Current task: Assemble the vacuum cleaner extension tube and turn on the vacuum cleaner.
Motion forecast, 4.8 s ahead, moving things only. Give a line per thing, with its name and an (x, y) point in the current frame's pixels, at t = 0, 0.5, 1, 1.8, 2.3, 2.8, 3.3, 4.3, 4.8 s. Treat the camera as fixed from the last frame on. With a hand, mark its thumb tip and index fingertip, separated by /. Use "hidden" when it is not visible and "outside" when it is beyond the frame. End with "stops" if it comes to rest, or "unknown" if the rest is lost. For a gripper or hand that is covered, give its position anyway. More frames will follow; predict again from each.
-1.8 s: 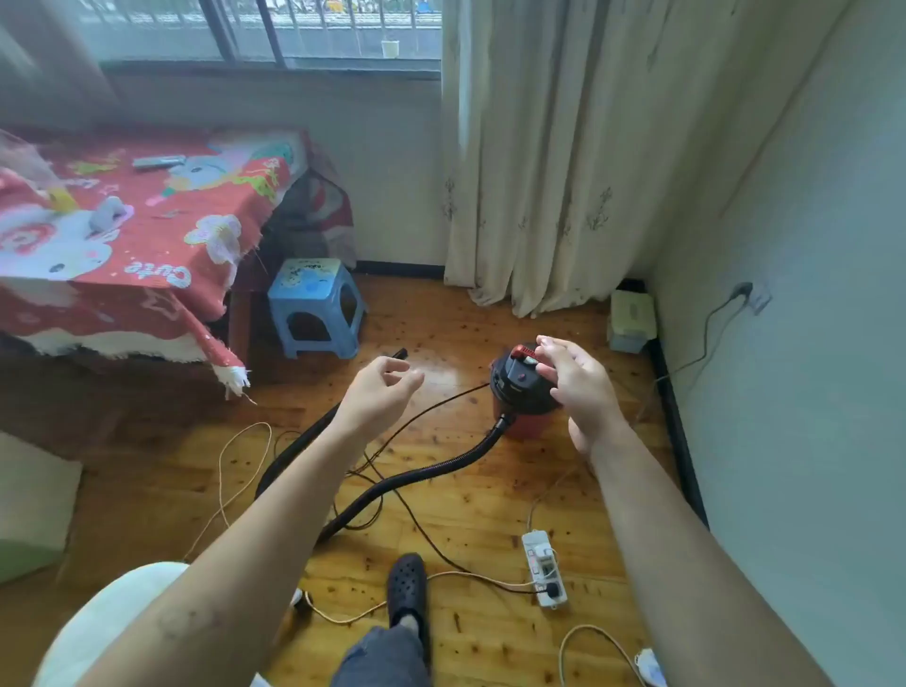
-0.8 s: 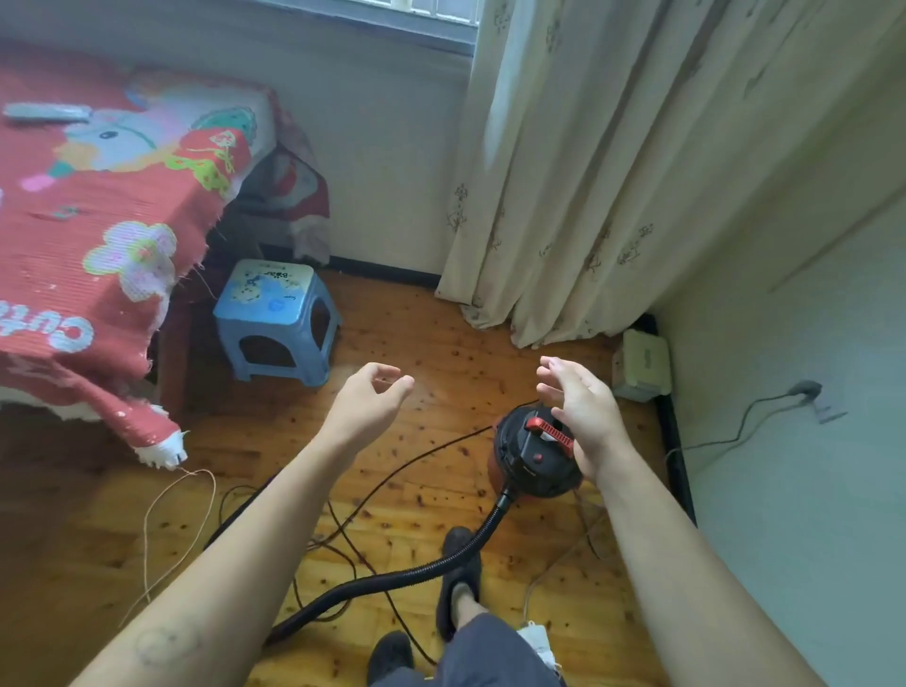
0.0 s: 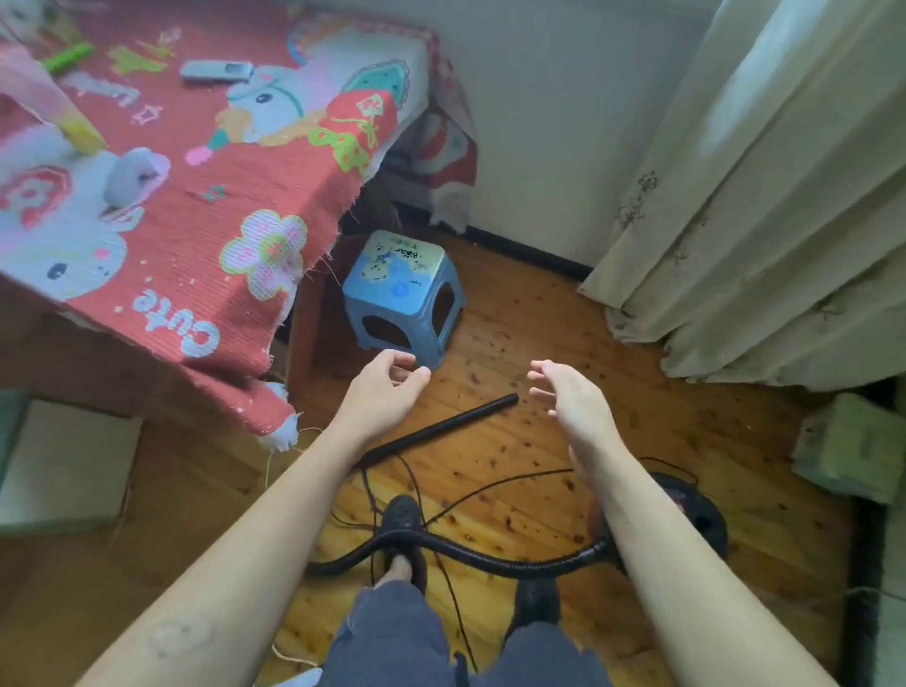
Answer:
black vacuum wand with hose: (439, 429) (439, 429) (439, 429) (441, 419) (451, 432) (435, 414) (451, 422) (544, 505) (556, 521)
black power cord: (453, 506) (453, 506) (453, 506) (453, 506) (453, 506) (453, 506) (453, 506) (471, 540) (519, 510)
left hand: (425, 367)/(417, 359) (400, 360)/(397, 360) (414, 402)/(409, 395) (423, 421)/(421, 411) (417, 433)/(420, 421) (405, 424)/(402, 411) (334, 418)/(341, 424) (444, 491)/(421, 507) (557, 544)/(586, 533)
right hand: (549, 362)/(528, 366) (450, 358)/(438, 364) (436, 409)/(444, 402) (445, 396)/(450, 388) (457, 404)/(459, 424) (434, 385)/(434, 398) (450, 403)/(451, 416) (577, 498)/(569, 509) (539, 530)/(489, 542)

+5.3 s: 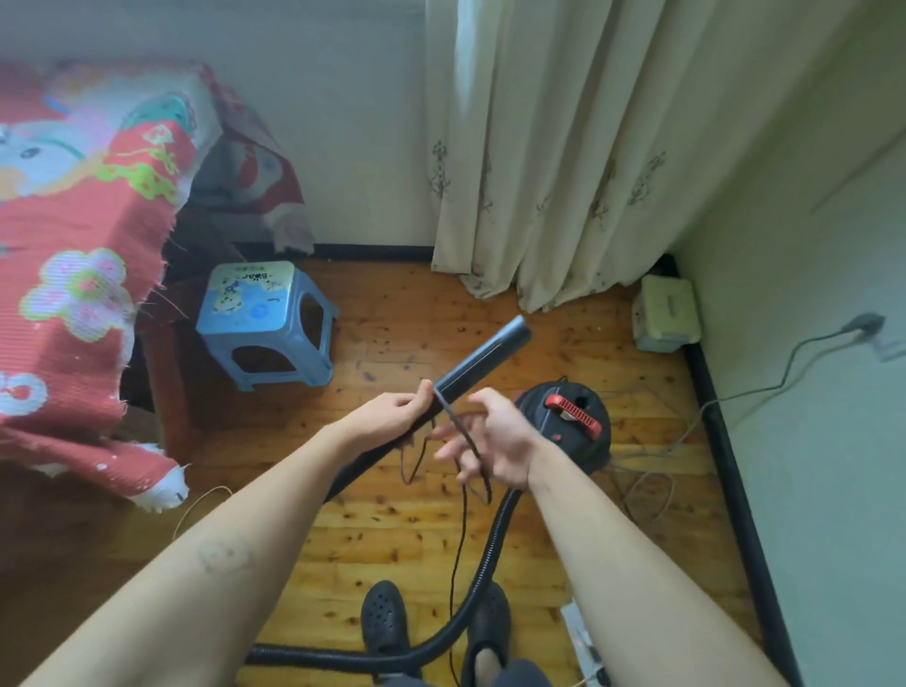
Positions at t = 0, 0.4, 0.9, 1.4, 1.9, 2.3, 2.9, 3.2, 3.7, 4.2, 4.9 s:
black vacuum wand with hose: (436, 398) (395, 406) (376, 379) (380, 355) (438, 362) (461, 352) (411, 321) (442, 315) (504, 326) (528, 335) (518, 335)
red and black vacuum canister: (563, 428) (563, 428) (563, 428) (563, 428) (563, 428) (563, 428) (563, 428) (563, 428) (563, 428) (565, 401) (566, 401)
black power cord: (464, 446) (421, 428) (432, 452) (448, 484) stops
left hand: (438, 378)/(432, 429) (396, 395)/(378, 452) (376, 362)/(354, 436) (377, 346)/(358, 417) (441, 356)/(421, 424) (425, 402)/(401, 429) (395, 350)/(381, 371) (421, 346)/(406, 367) (497, 339)/(480, 355) (525, 342)/(506, 353) (517, 342)/(500, 358)
right hand: (463, 394)/(431, 437) (467, 354)/(465, 366) (422, 373)/(408, 405) (400, 391)/(387, 384) (446, 313)/(439, 325) (551, 236)/(528, 260) (410, 301)/(399, 329) (425, 322)/(419, 340) (573, 379)/(569, 389) (560, 401)/(564, 414) (559, 404)/(558, 415)

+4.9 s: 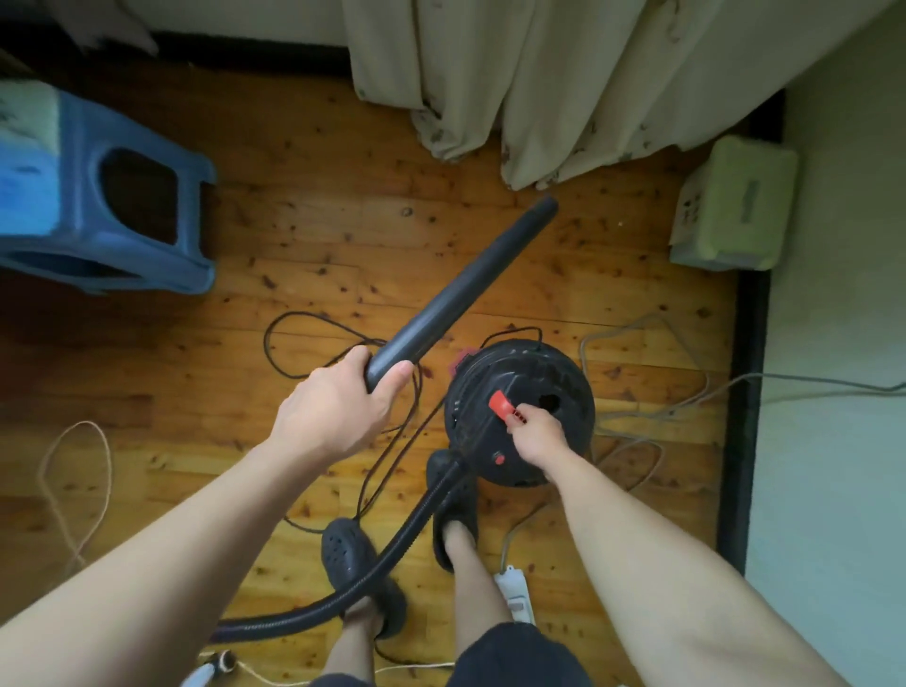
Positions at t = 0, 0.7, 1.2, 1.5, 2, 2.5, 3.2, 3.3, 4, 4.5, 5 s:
black vacuum wand with hose: (419, 333) outside hidden hidden hidden hidden hidden hidden hidden outside outside
red and black vacuum canister: (518, 411) (318, 509) outside hidden hidden hidden hidden hidden outside outside outside
left hand: (408, 358)/(375, 383) outside unknown
right hand: (507, 409)/(504, 423) (234, 515)/(320, 542) outside unknown

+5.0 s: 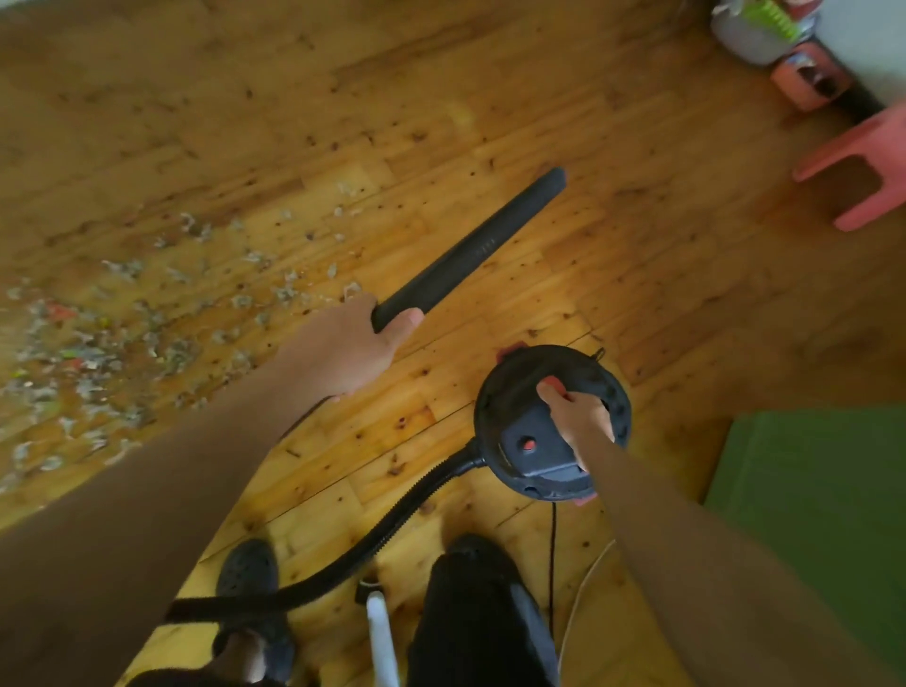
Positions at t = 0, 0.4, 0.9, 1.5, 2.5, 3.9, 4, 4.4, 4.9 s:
black vacuum wand with hose: (425, 289) (403, 338) (388, 407) (383, 398) (293, 505) (391, 466) (402, 461) (403, 448) (361, 452)
red and black vacuum canister: (551, 422) (555, 434) (535, 473) (529, 463) (529, 482) stops
left hand: (417, 311)/(377, 335) (401, 359)/(365, 386) (381, 435)/(344, 450) (377, 423)/(344, 441) (283, 547)/(258, 548) (375, 504)/(340, 510) (389, 498)/(351, 504) (394, 484)/(360, 486) (365, 485)/(334, 497)
right hand: (541, 384)/(553, 422) (548, 393)/(567, 430) (530, 427)/(545, 460) (528, 410)/(537, 439) (519, 502)/(511, 490) (494, 510)/(498, 482) (495, 508)/(498, 480) (508, 512)/(507, 484) (460, 502)/(466, 493)

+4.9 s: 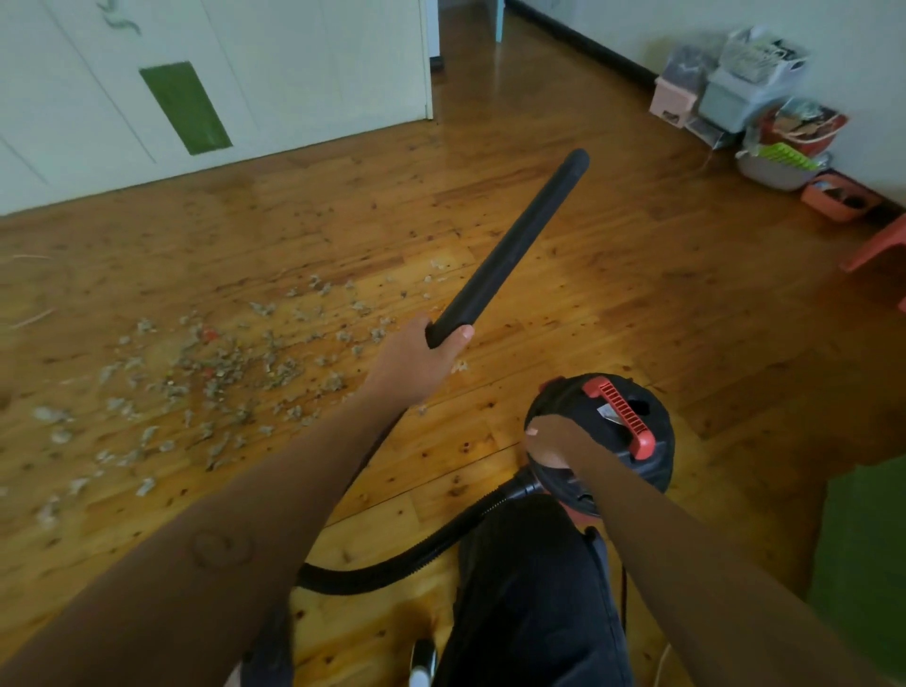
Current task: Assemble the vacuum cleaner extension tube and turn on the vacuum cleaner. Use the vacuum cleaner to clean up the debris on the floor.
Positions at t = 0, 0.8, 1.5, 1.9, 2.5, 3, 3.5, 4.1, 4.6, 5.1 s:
black vacuum wand with hose: (470, 300) (224, 211) outside outside (273, 319) (308, 472) (323, 528) (311, 505) stops
left hand: (469, 327)/(443, 344) (228, 204)/(241, 223) outside outside/(51, 319) (220, 389)/(237, 404) (225, 562)/(217, 543) (273, 586)/(261, 580) (253, 586)/(250, 543) (260, 574)/(262, 555) (284, 557)/(269, 546)
right hand: (531, 438)/(535, 444) (190, 360)/(173, 410) (44, 99)/(53, 149) (16, 119)/(1, 179) (284, 266)/(300, 274) (347, 421)/(373, 418) (336, 495)/(348, 501) (285, 515)/(302, 527) (279, 526)/(308, 522) (313, 488)/(326, 496)

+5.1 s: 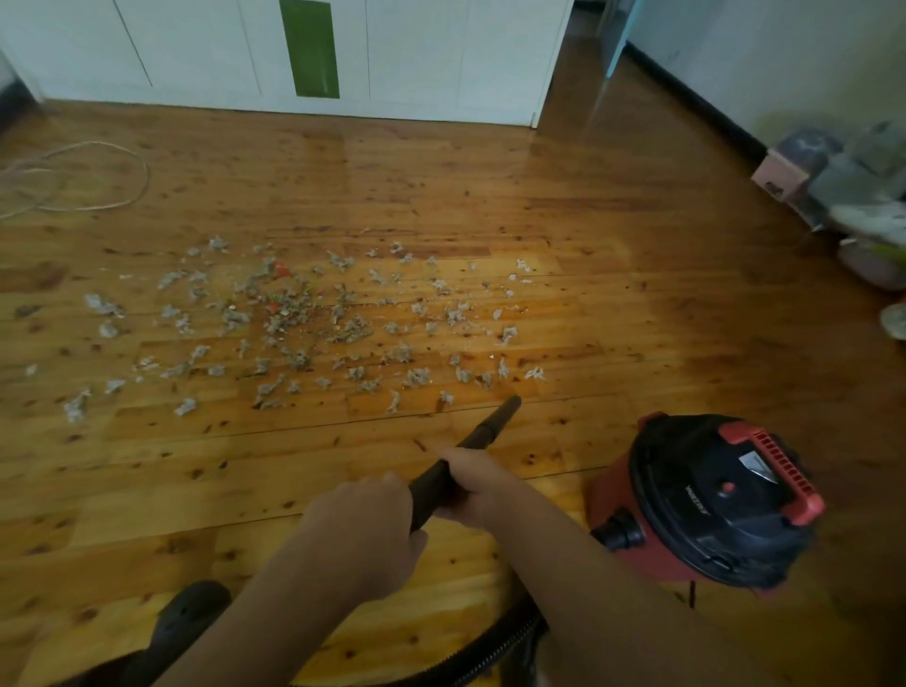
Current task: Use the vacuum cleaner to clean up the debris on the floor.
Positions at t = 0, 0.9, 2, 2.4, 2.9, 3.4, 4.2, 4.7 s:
black vacuum wand with hose: (446, 470) (454, 482) (455, 516) (432, 544) (389, 569) (315, 607) (331, 551) (339, 529)
left hand: (424, 525)/(400, 506) (449, 534)/(433, 507) (467, 579)/(446, 583) (438, 615)/(415, 628) (375, 664)/(368, 610) outside/(267, 685) (319, 622)/(299, 625) (339, 593)/(319, 590)
right hand: (434, 454)/(437, 468) (447, 460)/(461, 459) (429, 505)/(445, 487) (404, 529)/(421, 510) (384, 523)/(403, 513) (312, 565)/(328, 545) (306, 534)/(344, 508) (318, 518)/(348, 491)

